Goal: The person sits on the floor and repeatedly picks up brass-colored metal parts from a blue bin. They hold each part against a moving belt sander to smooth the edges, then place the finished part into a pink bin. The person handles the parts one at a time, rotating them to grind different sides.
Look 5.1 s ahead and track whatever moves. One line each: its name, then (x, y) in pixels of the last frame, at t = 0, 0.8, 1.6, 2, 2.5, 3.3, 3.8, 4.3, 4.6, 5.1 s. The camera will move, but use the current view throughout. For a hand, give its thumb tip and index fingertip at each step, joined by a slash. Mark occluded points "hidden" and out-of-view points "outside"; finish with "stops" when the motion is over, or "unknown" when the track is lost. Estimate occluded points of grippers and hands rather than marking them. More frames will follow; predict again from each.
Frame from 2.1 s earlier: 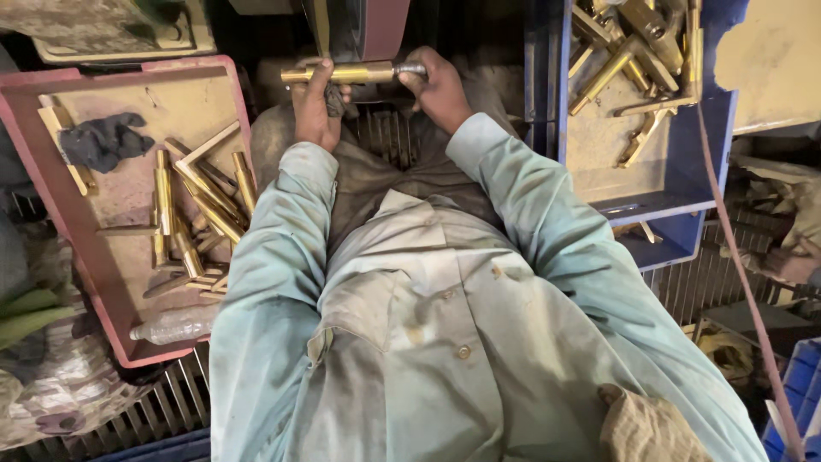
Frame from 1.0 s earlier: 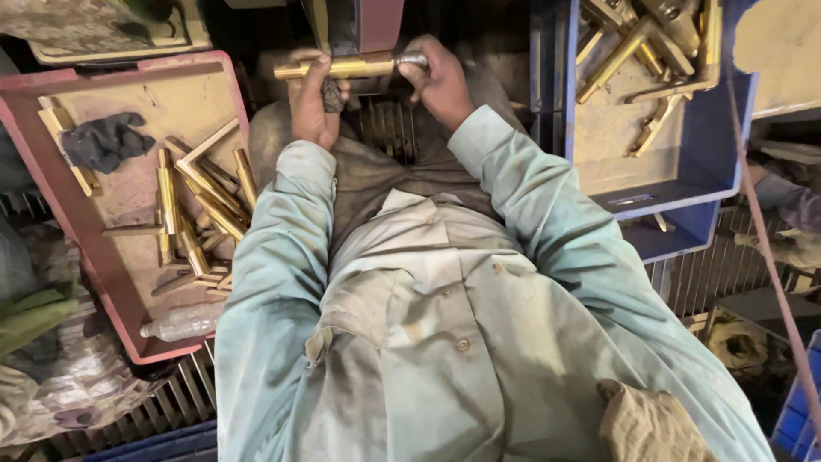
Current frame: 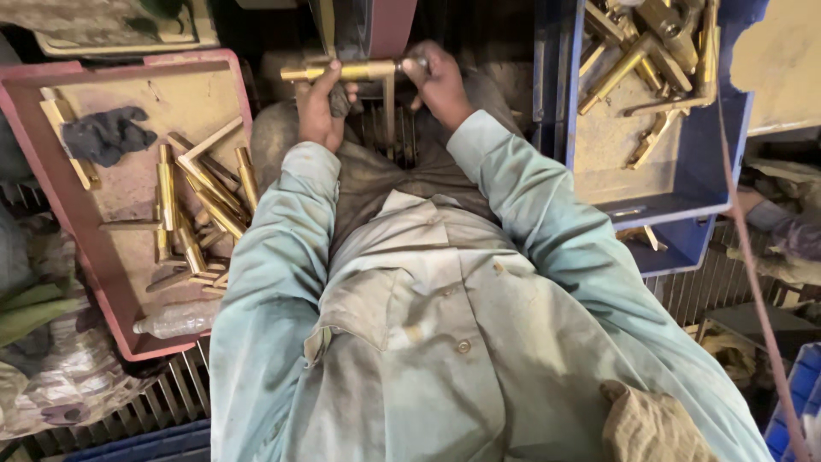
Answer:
L-shaped brass spout: (348, 72) (350, 71) (347, 81) (347, 65) (343, 68) (341, 78) (352, 64) (359, 56) stops
short steel holding rod: (412, 65) (412, 64) (407, 70) (418, 57) (410, 60) (418, 60) (423, 60) (430, 53) (420, 54) (427, 52)
small dark gray rag: (339, 100) (342, 101) (341, 107) (340, 98) (336, 101) (342, 106) (345, 97) (352, 90) (353, 91) (346, 87)
left hand: (335, 62)/(329, 56) (339, 61)/(337, 63) (334, 66)/(331, 68) (342, 67)/(329, 51) (336, 69)/(326, 55) (332, 62)/(321, 74) (347, 62)/(339, 49) (353, 55)/(342, 38) (350, 49)/(351, 51) (348, 48)/(346, 44)
right hand: (404, 61)/(405, 59) (404, 60)/(407, 64) (397, 65)/(399, 65) (408, 62)/(413, 52) (402, 63)/(406, 50) (400, 52)/(398, 61) (419, 58)/(419, 53) (420, 57)/(424, 48) (418, 47)/(419, 55) (418, 50)/(419, 42)

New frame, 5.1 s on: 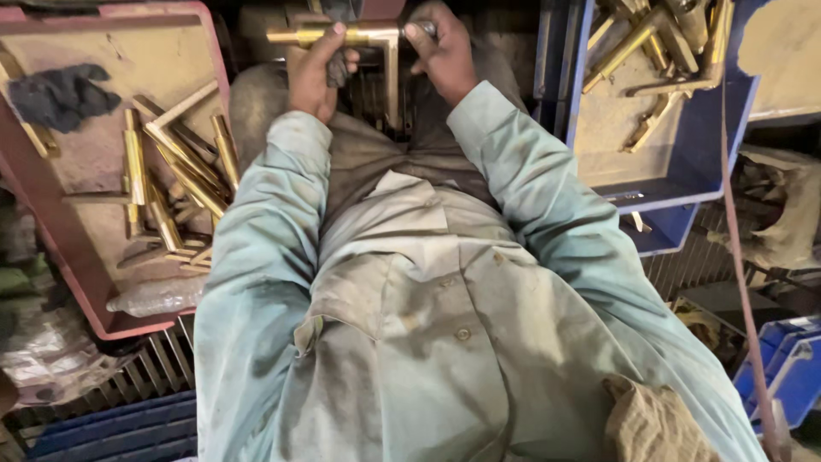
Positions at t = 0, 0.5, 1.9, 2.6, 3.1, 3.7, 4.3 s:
L-shaped brass spout: (346, 37) (339, 55) hidden hidden hidden hidden hidden
L-shaped brass spout: (720, 38) (720, 38) (720, 38) (720, 38) (720, 38) (720, 38) (701, 14)
short steel holding rod: (419, 31) (444, 140) (399, 123) (670, 87) (718, 95) (720, 73) (696, 39)
small dark gray rag: (337, 69) (324, 83) (136, 179) (411, 80) (428, 66) (423, 59) (412, 58)
left hand: (338, 28)/(335, 24) (303, 17)/(319, 7) (158, 163)/(125, 158) (410, 56)/(415, 43) (434, 43)/(436, 34) (428, 37)/(430, 32) (418, 36)/(419, 32)
right hand: (410, 29)/(411, 21) (430, 151)/(450, 117) (411, 130)/(401, 125) (658, 84)/(664, 78) (719, 89)/(719, 92) (718, 66)/(731, 60) (692, 27)/(681, 41)

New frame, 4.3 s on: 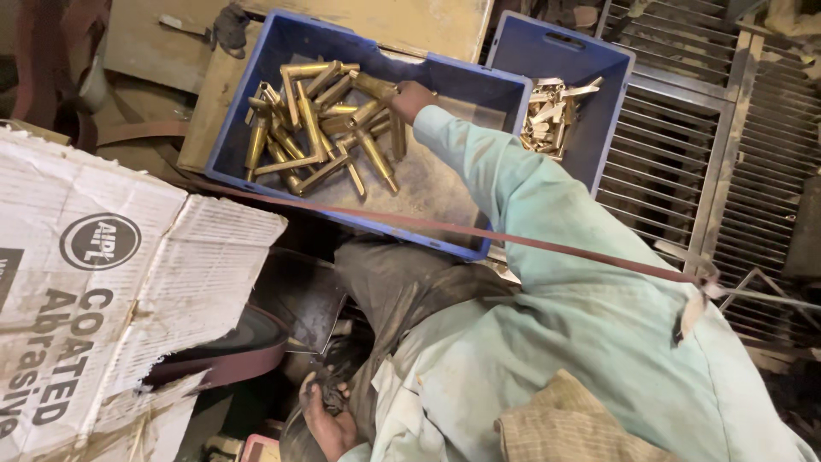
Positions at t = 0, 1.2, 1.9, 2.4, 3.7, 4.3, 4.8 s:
L-shaped brass spout: (377, 90) (359, 167) (315, 422) (311, 433) (326, 394) stops
short steel holding rod: (398, 90) (422, 191) (356, 374) (344, 379) (354, 351) stops
small dark gray rag: (328, 391) (309, 411) (292, 436) hidden (337, 416) stops
left hand: (314, 385)/(311, 372) (292, 414)/(281, 390) (302, 446)/(280, 417) (300, 455)/(287, 437) (314, 404)/(311, 396) stops
right hand: (386, 98)/(395, 97) (398, 203)/(397, 182) (361, 411)/(336, 395) (341, 414)/(330, 405) (342, 351)/(342, 352) stops

